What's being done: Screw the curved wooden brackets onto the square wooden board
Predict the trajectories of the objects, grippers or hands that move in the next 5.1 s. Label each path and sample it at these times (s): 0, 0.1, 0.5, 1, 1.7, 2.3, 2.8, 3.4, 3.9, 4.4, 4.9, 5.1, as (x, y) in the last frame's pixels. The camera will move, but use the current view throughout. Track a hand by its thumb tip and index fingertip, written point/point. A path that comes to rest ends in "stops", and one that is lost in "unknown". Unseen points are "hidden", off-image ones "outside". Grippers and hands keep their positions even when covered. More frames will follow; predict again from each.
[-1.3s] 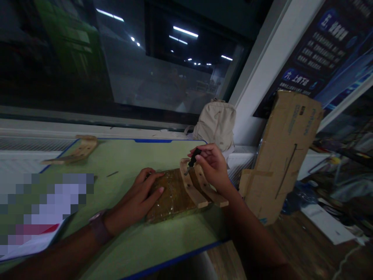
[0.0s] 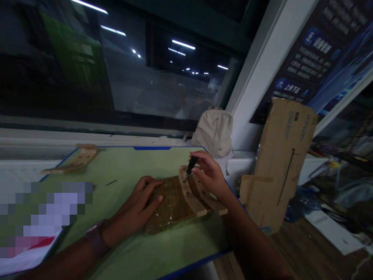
right hand: (191, 168)/(190, 156) (193, 167)/(189, 158) (194, 164)/(192, 156) (194, 165)/(192, 156) (195, 165)/(199, 159) (194, 165)/(200, 158) (194, 166)/(199, 154) (194, 167)/(196, 157) (192, 169)/(191, 157) stops

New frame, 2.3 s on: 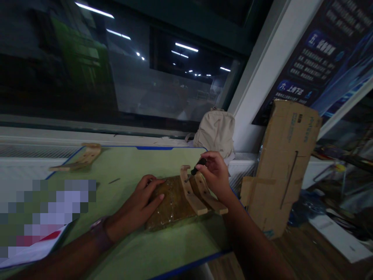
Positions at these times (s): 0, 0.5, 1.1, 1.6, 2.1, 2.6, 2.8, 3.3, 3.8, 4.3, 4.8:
right hand: (195, 165)/(201, 158) (195, 166)/(200, 155) (195, 167)/(198, 157) (193, 169)/(192, 157) (196, 165)/(194, 157) (194, 167)/(192, 155) (194, 166)/(194, 157) (193, 166)/(193, 156) (193, 167)/(195, 160) (194, 167)/(196, 154) (194, 165)/(194, 158)

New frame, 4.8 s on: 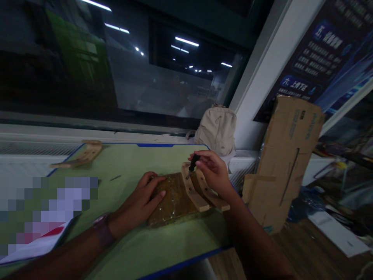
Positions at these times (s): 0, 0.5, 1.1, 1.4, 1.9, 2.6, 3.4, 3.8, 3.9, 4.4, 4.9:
black-handled screwdriver: (194, 163) (194, 163) (197, 163) (195, 163) (194, 165) (198, 163) (195, 162) (198, 161) (197, 162) (199, 163) (201, 164)

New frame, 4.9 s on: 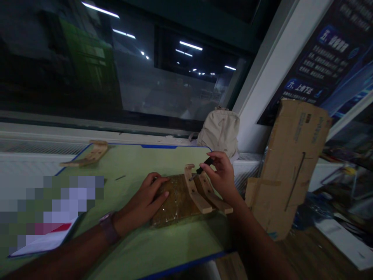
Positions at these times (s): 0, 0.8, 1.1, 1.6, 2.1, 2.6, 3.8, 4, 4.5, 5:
right hand: (200, 164)/(205, 157) (201, 167)/(199, 158) (201, 166)/(205, 157) (199, 165)/(203, 157) (200, 164)/(204, 156) (202, 164)/(206, 156) (204, 164)/(199, 152) (202, 165)/(195, 154) (201, 164)/(197, 155) (198, 168)/(197, 159)

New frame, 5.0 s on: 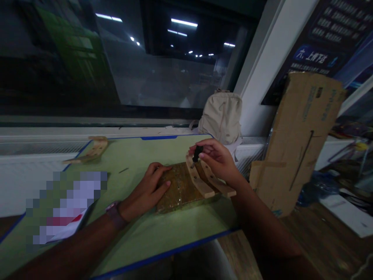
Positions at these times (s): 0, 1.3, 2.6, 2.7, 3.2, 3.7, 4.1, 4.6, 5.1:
black-handled screwdriver: (197, 154) (199, 149) (203, 149) (202, 149) (202, 148) (201, 149) stops
right hand: (198, 155)/(197, 146) (200, 148)/(197, 139) (199, 149)/(203, 139) (199, 148)/(201, 140) (201, 146)/(200, 138) (199, 150)/(200, 141) (200, 150)/(200, 141) (199, 152)/(197, 140) (199, 153)/(202, 142)

